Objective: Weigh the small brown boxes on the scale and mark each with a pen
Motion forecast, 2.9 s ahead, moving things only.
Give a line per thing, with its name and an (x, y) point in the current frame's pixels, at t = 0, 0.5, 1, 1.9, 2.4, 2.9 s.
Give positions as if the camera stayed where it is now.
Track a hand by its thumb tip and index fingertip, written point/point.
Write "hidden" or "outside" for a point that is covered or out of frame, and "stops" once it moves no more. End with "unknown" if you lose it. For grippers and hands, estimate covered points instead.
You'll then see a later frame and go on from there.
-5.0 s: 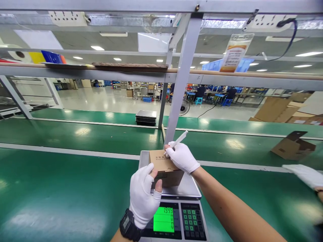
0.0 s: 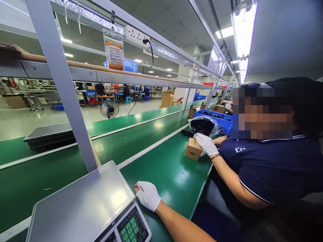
white pen: (139, 188) (154, 182) (154, 151) (150, 181) (138, 154) (93, 154)
small brown cardboard box: (194, 149) (194, 149) (149, 164) (95, 190) stops
right hand: (137, 190)/(134, 188) (147, 179)/(146, 173) (146, 160)/(147, 145) (139, 183)/(138, 188) (125, 157)/(124, 165) (76, 168)/(84, 175)

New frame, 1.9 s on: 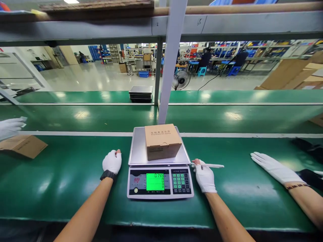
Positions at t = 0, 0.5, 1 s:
white pen: (208, 165) (217, 135) (174, 115)
left hand: (119, 151)/(118, 157) (124, 155)/(124, 150) (153, 156)/(150, 145)
right hand: (196, 160)/(192, 163) (201, 130)/(194, 137) (162, 120)/(164, 127)

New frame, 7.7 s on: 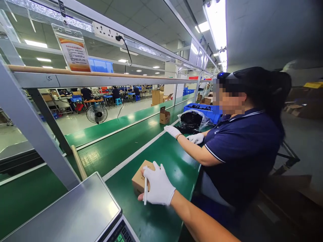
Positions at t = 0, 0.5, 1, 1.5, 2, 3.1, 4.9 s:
white pen: (146, 189) (147, 151) (122, 171) (142, 182) (110, 160) (66, 170) (132, 198)
small brown cardboard box: (143, 179) (139, 165) (73, 212) (73, 212) (73, 212) (57, 226) hidden
right hand: (139, 203)/(142, 173) (138, 162)/(141, 149) (115, 175)/(117, 169) (131, 186)/(134, 194) (87, 171)/(94, 177) (46, 190)/(57, 197) (127, 192)/(124, 190)

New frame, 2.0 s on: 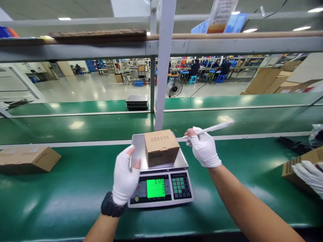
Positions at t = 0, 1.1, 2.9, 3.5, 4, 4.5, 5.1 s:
white pen: (208, 130) (171, 121) (191, 170) (229, 168) (219, 137) (199, 146) (207, 156)
small brown cardboard box: (161, 148) (161, 148) hidden hidden hidden hidden outside
small brown cardboard box: hidden hidden outside (230, 161) (204, 145) (154, 148) (154, 148)
left hand: (138, 159)/(134, 148) (154, 160)/(153, 151) unknown
right hand: (188, 129)/(186, 136) (161, 127)/(163, 134) (190, 163)/(186, 160) (219, 167)/(226, 155) (206, 142)/(214, 128) (196, 146)/(195, 144) (197, 154)/(195, 161)

